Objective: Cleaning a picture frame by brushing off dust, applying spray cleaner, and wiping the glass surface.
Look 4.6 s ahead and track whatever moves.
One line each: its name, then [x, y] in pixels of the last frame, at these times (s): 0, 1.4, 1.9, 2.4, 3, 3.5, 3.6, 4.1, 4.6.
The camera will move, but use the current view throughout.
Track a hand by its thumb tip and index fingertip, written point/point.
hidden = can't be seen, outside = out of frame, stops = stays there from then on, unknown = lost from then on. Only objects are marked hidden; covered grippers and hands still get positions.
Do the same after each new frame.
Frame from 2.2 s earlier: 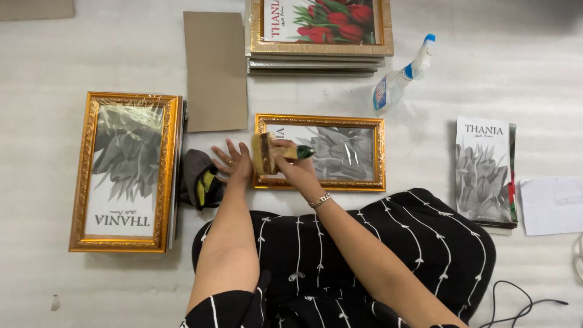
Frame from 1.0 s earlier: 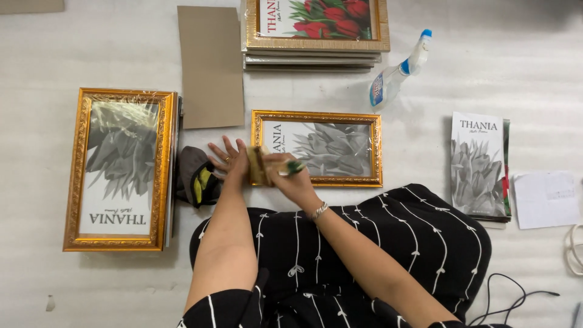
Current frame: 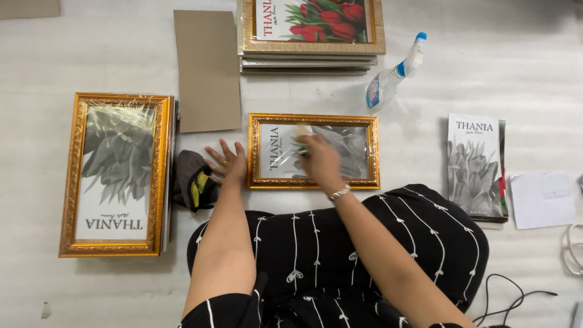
wide wooden paintbrush with green handle tip: [302, 141] [298, 172] [407, 122] [324, 165] [328, 157] [369, 152] [338, 162] [291, 154] [397, 126]
left hand: [237, 142]/[221, 141] [234, 141]/[216, 141] [239, 145]/[228, 151] [222, 150]/[233, 149] [217, 148]/[231, 146] [219, 146]/[233, 144] stops
right hand: [302, 155]/[298, 140] [298, 179]/[293, 170] [403, 132]/[401, 121] [322, 181]/[318, 165] [329, 164]/[321, 150] [367, 163]/[369, 152] [334, 180]/[333, 165] [290, 158]/[284, 146] [393, 136]/[391, 124]

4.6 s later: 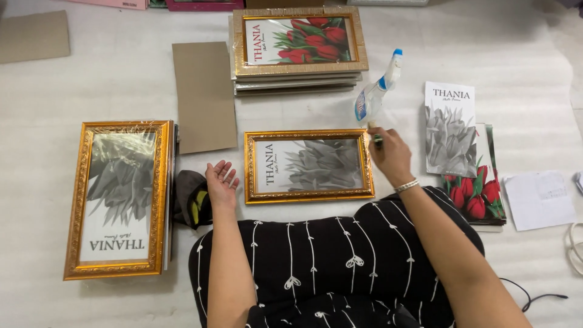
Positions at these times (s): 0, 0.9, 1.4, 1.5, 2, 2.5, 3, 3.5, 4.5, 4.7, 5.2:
wide wooden paintbrush with green handle tip: [374, 134] [324, 134] [341, 134] [307, 137] [265, 144] [294, 174] [322, 176] [348, 127] [364, 190] [357, 175] [315, 157]
right hand: [372, 143]/[369, 132] [316, 136]/[319, 129] [338, 145]/[339, 132] [302, 151]/[305, 141] [268, 154]/[257, 148] [294, 172]/[282, 167] [326, 176]/[326, 176] [350, 135]/[343, 125] [370, 198]/[359, 189] [359, 178]/[351, 177] [325, 166]/[313, 163]

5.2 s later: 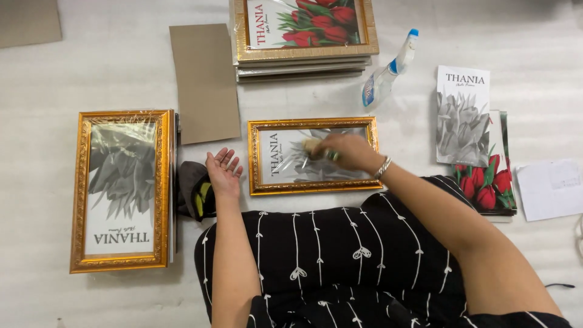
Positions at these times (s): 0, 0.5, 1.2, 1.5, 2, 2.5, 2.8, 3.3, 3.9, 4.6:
wide wooden paintbrush with green handle tip: [319, 149] [304, 146] [291, 129] [280, 142] [292, 92] [415, 113] [428, 92] [410, 109] [413, 124] [413, 124]
clear spray bottle with blue nozzle: [385, 76] [385, 76] [385, 76] [385, 76] [385, 76] [385, 76] [385, 76] [385, 76] [399, 82] [403, 174]
right hand: [330, 158]/[318, 155] [304, 148]/[295, 138] [296, 135]/[291, 123] [286, 143]/[275, 138] [294, 104]/[285, 96] [406, 128]/[397, 121] [411, 117]/[405, 104] [393, 115]/[400, 100] [398, 68]/[417, 54] [360, 159]/[373, 161]

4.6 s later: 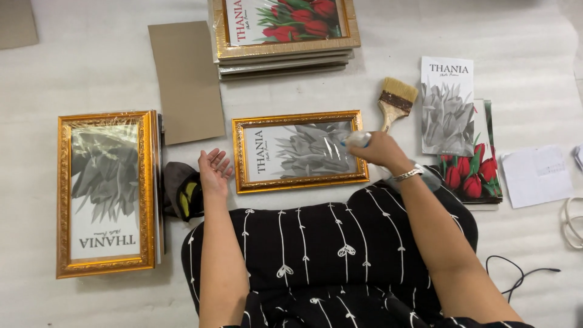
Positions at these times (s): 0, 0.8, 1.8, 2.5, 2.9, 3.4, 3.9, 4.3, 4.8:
clear spray bottle with blue nozzle: [392, 164] [378, 80] [387, 68] stops
dark gray and yellow cloth: [182, 191] [182, 191] [182, 191] [182, 191] [180, 188] [181, 187] [227, 165] [305, 158] [255, 158]
left hand: [202, 149]/[216, 149] [199, 151]/[216, 147] [203, 147]/[217, 148] [238, 160]/[229, 156] [199, 164]/[193, 159] [201, 170]/[182, 162] [230, 156]/[214, 144] [284, 175]/[280, 146] [235, 152]/[236, 154]
right hand: [348, 150]/[363, 153] [372, 65]/[398, 49] [390, 128]/[399, 135] [374, 131]/[385, 125] [371, 139]/[378, 138] [381, 139]/[389, 131] [334, 140]/[333, 135] [297, 154]/[301, 126] [258, 164]/[252, 143]

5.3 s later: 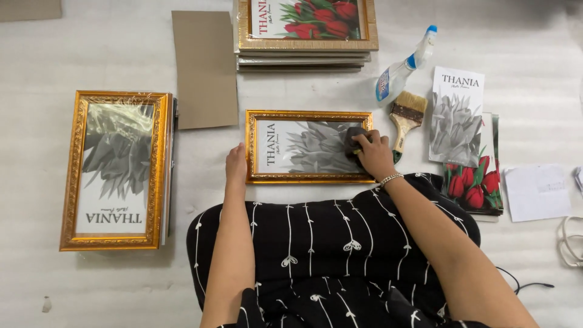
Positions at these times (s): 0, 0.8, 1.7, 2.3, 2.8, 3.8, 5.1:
dark gray and yellow cloth: [358, 144] [302, 155] [275, 134] [328, 134] [273, 136] [284, 119] [262, 159]
right hand: [361, 152]/[355, 139] [305, 163]/[296, 155] [277, 139]/[269, 126] [322, 137]/[327, 120] [277, 143]/[262, 128] [276, 126]/[268, 107] [265, 169]/[251, 154]

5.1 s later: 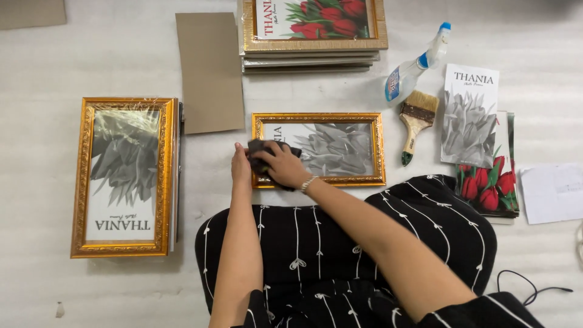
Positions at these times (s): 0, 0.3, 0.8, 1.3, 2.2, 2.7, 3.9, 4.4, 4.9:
dark gray and yellow cloth: [268, 159] [346, 165] [318, 165] [284, 158] [266, 137] [382, 136] [381, 146] [284, 143] [356, 159]
right hand: [271, 170]/[257, 155] [350, 174]/[333, 169] [323, 180]/[307, 172] [290, 167]/[274, 158] [251, 150]/[245, 128] [375, 140]/[384, 119] [376, 156]/[370, 140] [264, 160]/[259, 137] [355, 172]/[342, 156]

